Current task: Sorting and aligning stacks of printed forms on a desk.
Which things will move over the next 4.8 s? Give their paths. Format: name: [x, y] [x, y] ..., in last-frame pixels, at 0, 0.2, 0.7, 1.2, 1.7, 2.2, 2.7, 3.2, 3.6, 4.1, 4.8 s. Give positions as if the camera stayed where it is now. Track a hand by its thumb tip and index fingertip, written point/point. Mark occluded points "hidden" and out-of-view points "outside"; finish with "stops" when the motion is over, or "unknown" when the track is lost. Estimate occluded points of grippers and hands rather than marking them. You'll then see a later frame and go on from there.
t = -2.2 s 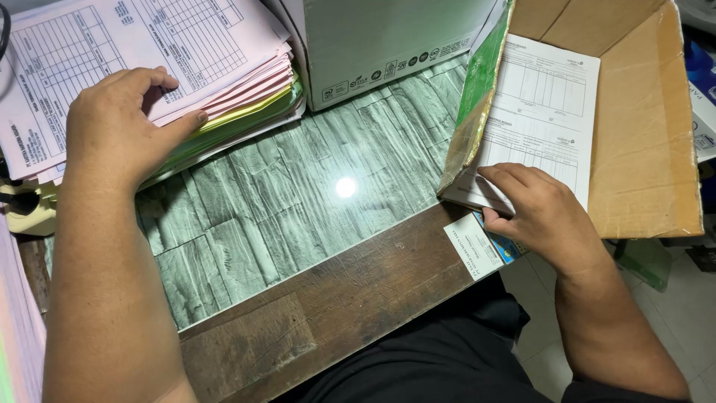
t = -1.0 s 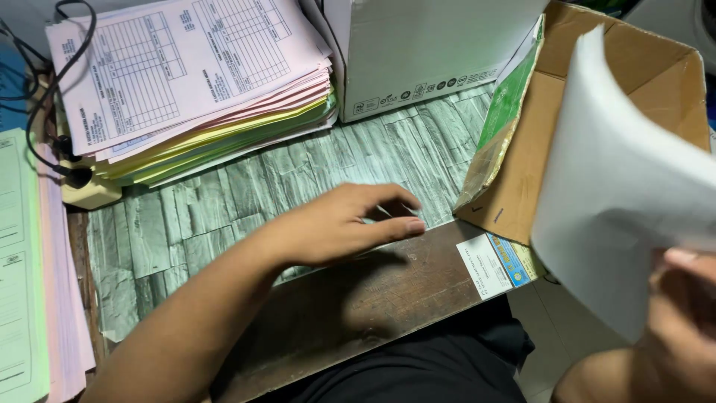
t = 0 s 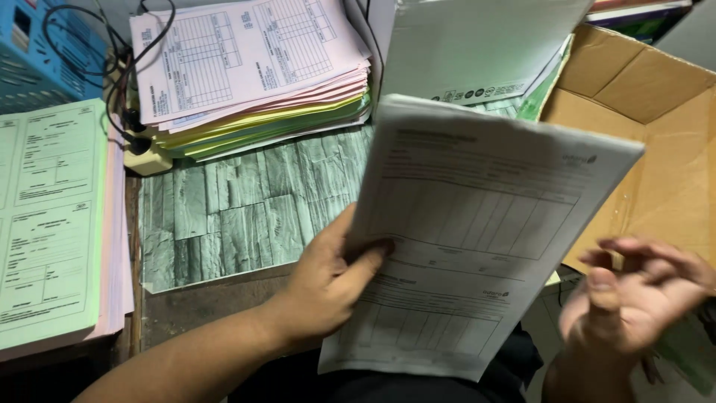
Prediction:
stack of white printed forms: [464, 246] [413, 203] [334, 163] [328, 154] [321, 158] [327, 188] [313, 167] [166, 227] outside outside outside
left hand: [386, 249]/[401, 216] [324, 232]/[329, 215] [253, 178]/[216, 166] [247, 180]/[220, 159] [239, 187]/[238, 152] [164, 266]/[221, 212] [272, 270]/[272, 230] [50, 356]/[65, 310] outside outside outside
right hand: [599, 273]/[641, 255] [496, 226]/[495, 187] [420, 173]/[450, 126] [415, 165]/[436, 118] [401, 163]/[402, 137] [380, 182]/[376, 143] [384, 188]/[386, 137] [424, 225]/[399, 181] [432, 238]/[409, 203] [424, 243]/[404, 213] [417, 247]/[394, 220]

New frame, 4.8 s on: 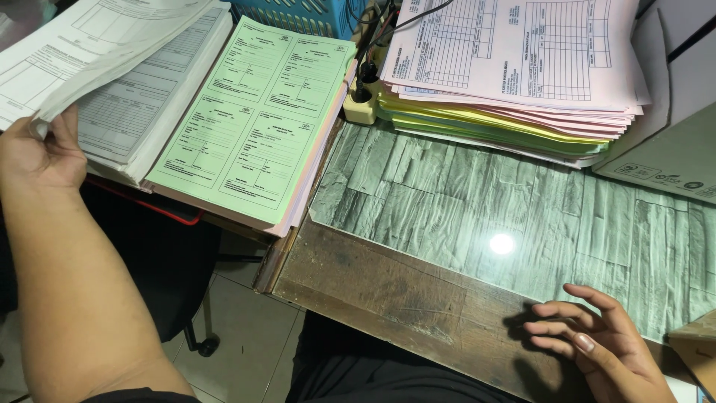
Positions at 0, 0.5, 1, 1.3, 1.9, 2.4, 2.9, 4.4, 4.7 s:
stack of white printed forms: [78, 47] [87, 44] [93, 44] [117, 56] [126, 70] [134, 71] [191, 77] hidden hidden
left hand: [43, 105]/[40, 86] [44, 101]/[50, 89] [49, 102]/[52, 88] [58, 103]/[52, 101] [62, 122]/[38, 115] [69, 119]/[35, 106] [489, 140]/[490, 132] [557, 113]/[538, 101] [556, 111]/[547, 97]
right hand: [581, 334]/[566, 289] [576, 334]/[562, 290] [575, 336]/[561, 292] [574, 337]/[562, 292] [572, 336]/[559, 291] [573, 337]/[559, 294] [560, 339]/[545, 309] [553, 338]/[539, 314] [555, 339]/[540, 314]

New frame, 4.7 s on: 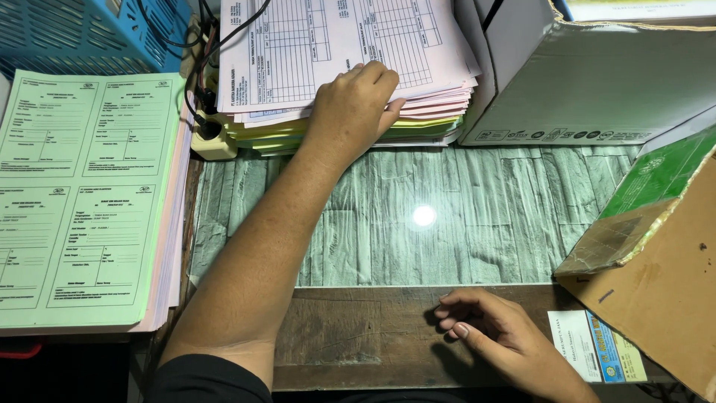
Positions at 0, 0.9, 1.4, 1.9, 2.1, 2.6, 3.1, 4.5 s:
stack of pink printed forms: [345, 45] [343, 45] [343, 43] [342, 46] [342, 48] [342, 46] [341, 42] [411, 322]
left hand: [401, 100]/[386, 89] [379, 84]/[399, 70] [386, 91]/[393, 62] [405, 102]/[393, 69] [403, 105]/[394, 66] [386, 90]/[391, 65] [380, 69]/[378, 43] [279, 306]/[249, 325]
right hand: [458, 328]/[442, 306] [455, 329]/[440, 305] [456, 330]/[442, 307] [456, 331]/[441, 309] [456, 331]/[441, 309] [457, 331]/[442, 309] [457, 330]/[442, 308] [540, 303]/[546, 276]

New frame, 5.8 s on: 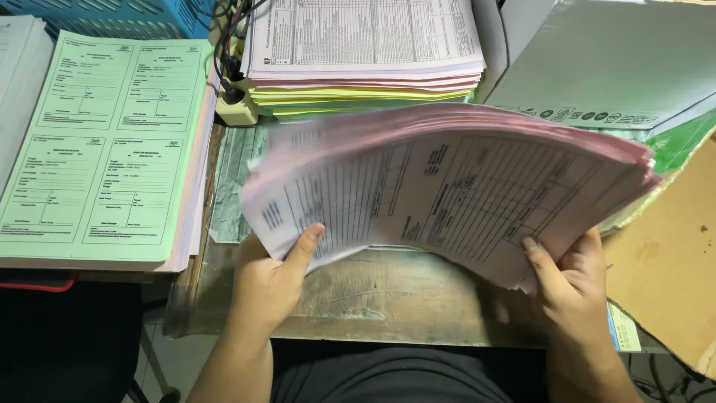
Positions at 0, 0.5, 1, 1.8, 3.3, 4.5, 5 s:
stack of pink printed forms: [425, 190] [407, 254] [403, 256] [402, 252] [398, 245] stops
left hand: [319, 237]/[310, 218] [316, 259]/[321, 230] [309, 280]/[322, 250] [308, 264]/[309, 233] [311, 271]/[306, 238] [316, 276]/[308, 240] [317, 275]/[308, 240]
right hand: [532, 247]/[556, 210] [505, 276]/[495, 237] [503, 287]/[494, 245] [508, 277]/[508, 231] [509, 247]/[510, 231] [499, 254]/[521, 287] [499, 243]/[535, 282]

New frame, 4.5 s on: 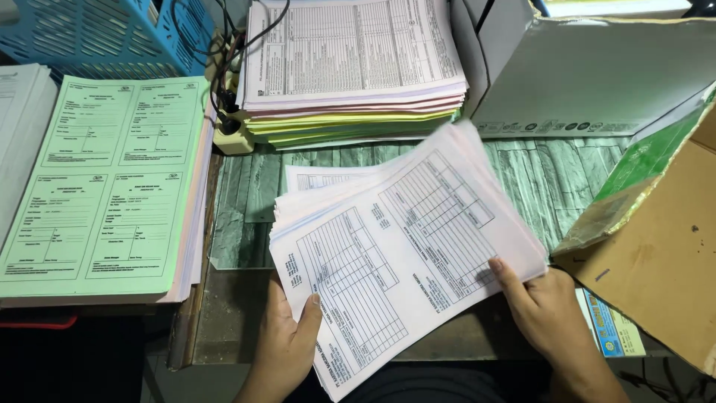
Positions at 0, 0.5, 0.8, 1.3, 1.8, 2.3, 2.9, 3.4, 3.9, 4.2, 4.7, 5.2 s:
stack of pink printed forms: [397, 263] [397, 262] [391, 262] [392, 262] [404, 263] [392, 249] [435, 188] [422, 209] [431, 172] [437, 180] [435, 179] [402, 281]
left hand: [317, 296]/[307, 261] [318, 296]/[307, 261] [316, 290]/[304, 256] [318, 289]/[306, 256] [318, 290]/[306, 256] [286, 287]/[283, 289] [316, 259]/[274, 212] [313, 233]/[279, 203] [324, 234]/[322, 236] [334, 227]/[321, 197] [328, 243]/[332, 216] [316, 270]/[305, 229]
right hand: [496, 264]/[520, 295] [496, 253]/[533, 290] [489, 286]/[497, 289] [502, 276]/[510, 283] [517, 276]/[549, 303] [515, 244]/[539, 190] [569, 238]/[600, 195] [558, 220]/[585, 190] [544, 230]/[554, 200] [541, 228]/[557, 191] [531, 232]/[523, 215] [497, 303]/[468, 277]

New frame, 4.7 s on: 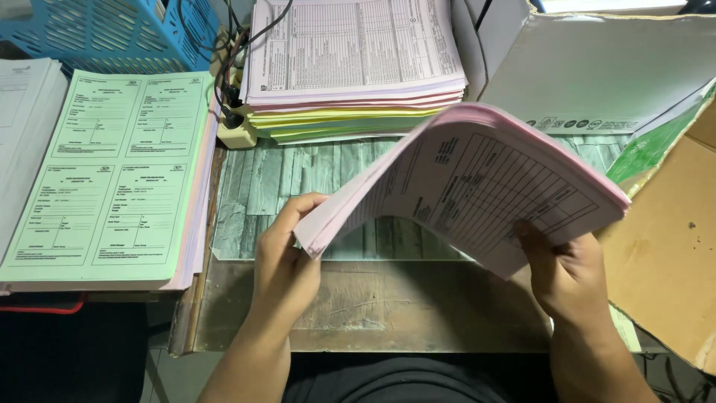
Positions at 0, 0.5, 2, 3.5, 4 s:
stack of pink printed forms: [431, 174] [398, 274] [411, 255] [424, 190] [430, 189]
left hand: [325, 234]/[330, 209] [314, 262]/[303, 222] [316, 286]/[324, 238] [314, 266]/[306, 235] [307, 251]/[279, 213]
right hand: [524, 227]/[517, 210] [490, 297]/[462, 271] [496, 273]/[496, 217] [538, 253]/[562, 226] [565, 236]/[585, 209]

